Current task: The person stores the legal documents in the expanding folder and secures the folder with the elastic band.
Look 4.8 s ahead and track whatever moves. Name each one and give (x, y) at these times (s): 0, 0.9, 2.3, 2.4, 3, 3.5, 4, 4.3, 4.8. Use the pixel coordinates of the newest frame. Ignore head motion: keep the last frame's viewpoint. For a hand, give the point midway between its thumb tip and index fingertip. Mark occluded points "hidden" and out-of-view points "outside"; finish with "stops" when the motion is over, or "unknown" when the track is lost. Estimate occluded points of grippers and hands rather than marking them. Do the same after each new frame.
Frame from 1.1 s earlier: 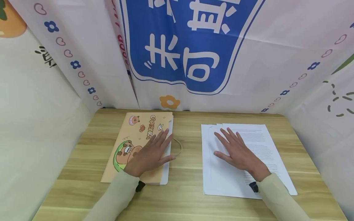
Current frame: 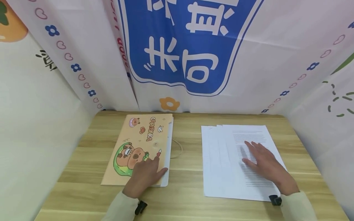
left hand: (157, 166) (158, 166) (154, 167) (154, 167) (153, 166) (152, 165) (151, 165) (150, 164) (147, 162)
right hand: (238, 151) (263, 153) (269, 156) (270, 156) (271, 156) (270, 156) (273, 153) (274, 152) (271, 156)

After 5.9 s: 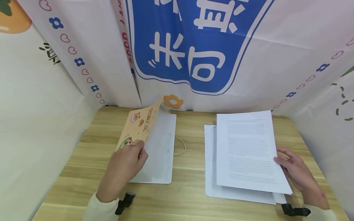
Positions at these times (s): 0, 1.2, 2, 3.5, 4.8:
batch of printed white documents: (249, 151) (211, 155) (205, 154) (206, 141) (197, 157)
left hand: (137, 153) (127, 155) stops
right hand: (268, 152) (227, 146) (219, 142) (222, 134) (208, 141)

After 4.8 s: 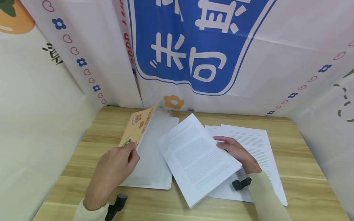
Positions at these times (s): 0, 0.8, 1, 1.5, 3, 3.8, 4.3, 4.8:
batch of printed white documents: (197, 158) (184, 149) (180, 148) (180, 147) (180, 147) (177, 145) (174, 147) (170, 148)
right hand: (209, 141) (200, 140) (197, 141) (197, 141) (200, 142) (197, 142) (194, 145) (190, 144)

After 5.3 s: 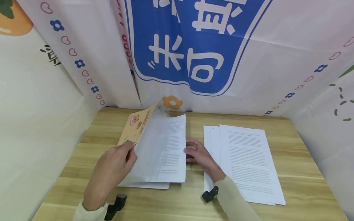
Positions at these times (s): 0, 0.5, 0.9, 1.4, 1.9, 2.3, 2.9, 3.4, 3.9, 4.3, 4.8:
batch of printed white documents: (161, 149) (157, 150) (152, 150) (150, 151) (148, 151) stops
right hand: (180, 146) (174, 147) (168, 149) (164, 150) (161, 151) (160, 150) (160, 150) (163, 150) (178, 153) (224, 158) (261, 162)

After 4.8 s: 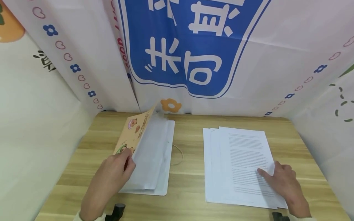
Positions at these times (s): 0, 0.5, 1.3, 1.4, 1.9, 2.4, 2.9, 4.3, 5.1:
batch of printed white documents: (249, 165) (250, 165) (250, 166) (250, 166) (250, 161) (240, 159) (222, 160) (199, 160) (188, 151)
right hand: (262, 164) (264, 168) (269, 165) (269, 165) (270, 164) (261, 163) (240, 160) (215, 152) (205, 145)

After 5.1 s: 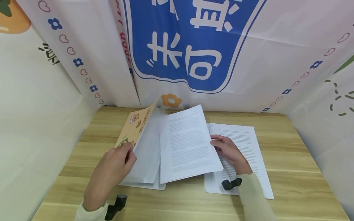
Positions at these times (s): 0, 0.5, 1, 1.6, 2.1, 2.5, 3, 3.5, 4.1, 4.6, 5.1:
batch of printed white documents: (188, 144) (187, 139) (185, 139) (184, 139) (185, 140) (189, 137) (186, 138) (181, 138) (176, 142) (169, 145) (164, 146)
right hand: (205, 139) (203, 136) (203, 135) (202, 135) (203, 136) (204, 133) (202, 134) (200, 135) (194, 141) (187, 146) (182, 147)

